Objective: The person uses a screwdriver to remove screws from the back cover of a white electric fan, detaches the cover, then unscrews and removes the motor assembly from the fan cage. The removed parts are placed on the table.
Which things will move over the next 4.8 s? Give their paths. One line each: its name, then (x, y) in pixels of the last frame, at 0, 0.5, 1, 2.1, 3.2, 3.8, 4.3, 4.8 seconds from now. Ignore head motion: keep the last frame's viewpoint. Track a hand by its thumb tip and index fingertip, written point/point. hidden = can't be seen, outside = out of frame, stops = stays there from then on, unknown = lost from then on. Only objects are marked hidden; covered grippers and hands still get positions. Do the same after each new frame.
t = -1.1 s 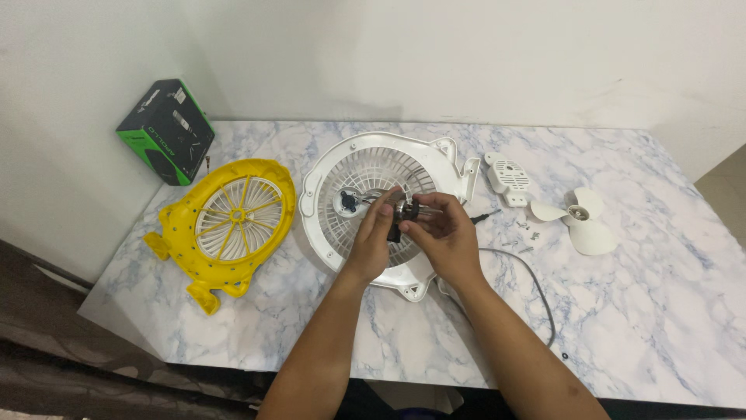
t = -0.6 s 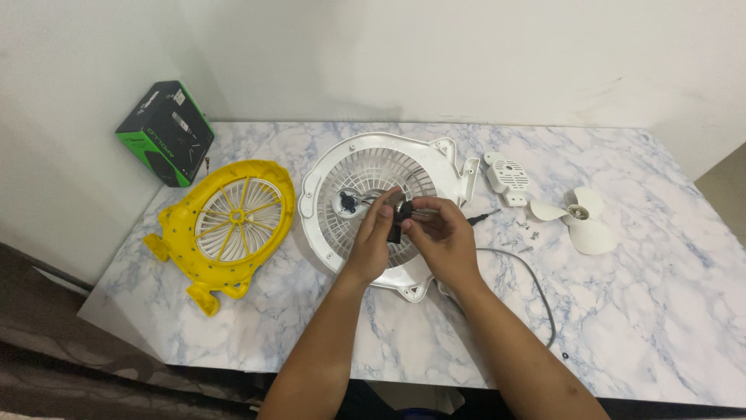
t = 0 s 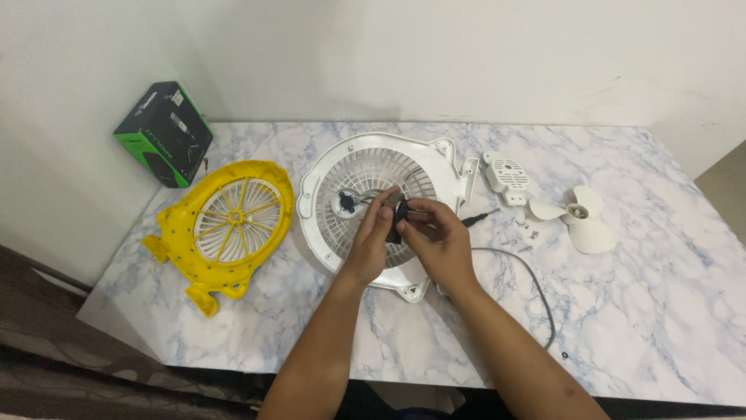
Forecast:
metal fan motor: (396, 216) (397, 216) (397, 211) (426, 198) (429, 198) (430, 197) (429, 199) (425, 201)
left hand: (385, 206)/(399, 190) (385, 206)/(397, 187) (387, 204)/(386, 186) (387, 226)/(396, 231) (406, 247)/(431, 226) (404, 234)/(402, 230) (396, 249)/(398, 234) (385, 239)/(388, 235)
right hand: (403, 228)/(408, 204) (406, 224)/(410, 204) (392, 241)/(409, 202) (426, 215)/(445, 189) (431, 212)/(449, 189) (431, 212)/(449, 188) (430, 215)/(449, 190) (425, 220)/(444, 192)

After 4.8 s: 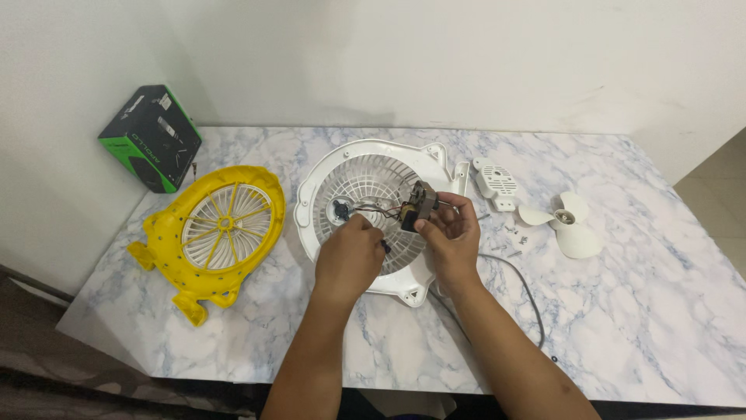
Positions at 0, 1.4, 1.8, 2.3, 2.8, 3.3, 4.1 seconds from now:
metal fan motor: (418, 205) (414, 210) (412, 210) (413, 211) (409, 213) stops
black motor end bracket: (385, 245) (367, 235) (376, 188) (388, 203) (394, 208) (397, 212) (393, 214)
left hand: (378, 244)/(382, 239) (373, 237)/(366, 233) (372, 182)/(377, 182) (381, 196)/(388, 194) (387, 200)/(392, 197) (388, 208)/(390, 192) (384, 205)/(388, 198)
right hand: (418, 224)/(437, 196) (416, 229)/(432, 199) (413, 231)/(430, 201) (412, 232)/(429, 200) (407, 235)/(422, 202) (405, 237)/(422, 204) (401, 239)/(418, 206)

